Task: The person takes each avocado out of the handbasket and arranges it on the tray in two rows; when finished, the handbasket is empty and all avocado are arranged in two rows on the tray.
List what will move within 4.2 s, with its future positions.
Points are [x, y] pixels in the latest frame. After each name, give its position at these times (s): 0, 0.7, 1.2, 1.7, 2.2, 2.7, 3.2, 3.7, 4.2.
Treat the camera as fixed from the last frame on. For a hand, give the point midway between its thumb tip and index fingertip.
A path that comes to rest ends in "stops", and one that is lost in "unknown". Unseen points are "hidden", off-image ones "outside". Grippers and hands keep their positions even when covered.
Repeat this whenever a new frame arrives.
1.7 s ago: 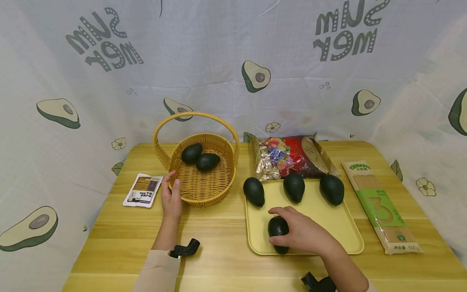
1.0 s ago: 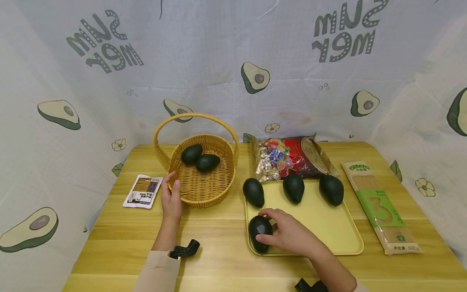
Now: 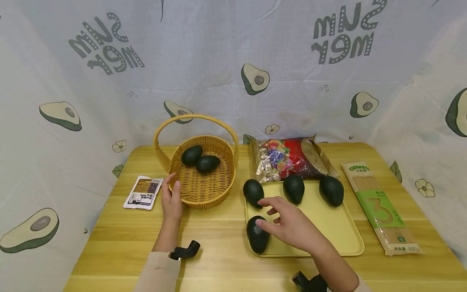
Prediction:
dark green avocado: [208, 164] [208, 164] [203, 164] [201, 166] [197, 168] [197, 169] [194, 169] [197, 169] [224, 177]
right hand: [265, 214] [213, 171] [205, 162] [206, 165] [204, 167] [204, 169] [200, 168] [205, 169] [229, 176]

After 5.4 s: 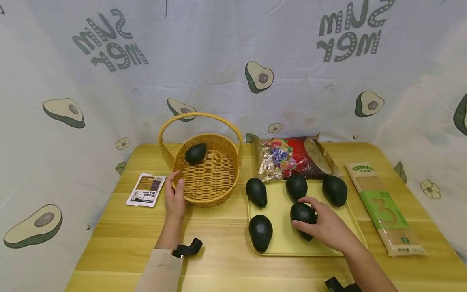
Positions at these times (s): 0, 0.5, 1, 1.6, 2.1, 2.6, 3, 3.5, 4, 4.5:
dark green avocado: [304, 220] [304, 229] [304, 229] [307, 231] [309, 233] [307, 234] [307, 234] [304, 231] stops
right hand: [304, 212] [308, 219] [303, 220] [309, 224] [312, 225] [309, 225] [310, 223] [306, 202] [264, 197] [232, 188]

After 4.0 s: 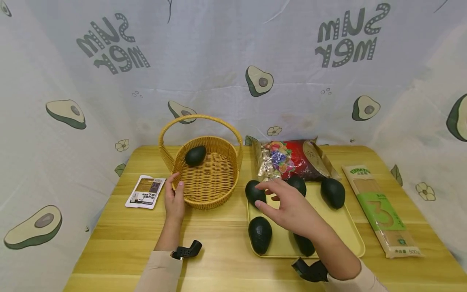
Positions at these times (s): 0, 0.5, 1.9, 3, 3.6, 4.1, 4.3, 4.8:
dark green avocado: [195, 156] [195, 156] [194, 157] [191, 165] [194, 156] [195, 156] [197, 160] [224, 168]
right hand: [264, 198] [232, 189] [200, 155] [196, 164] [198, 156] [196, 156] [199, 160] [226, 168]

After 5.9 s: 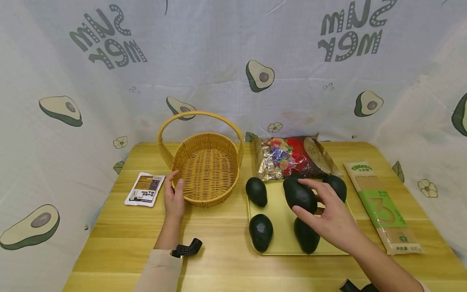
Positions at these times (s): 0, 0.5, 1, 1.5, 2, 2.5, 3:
dark green avocado: [300, 195] [334, 213] [353, 225] [355, 230] [351, 230] [357, 231] [356, 230]
right hand: [305, 194] [340, 212] [358, 222] [362, 225] [356, 222] [360, 223] [361, 221]

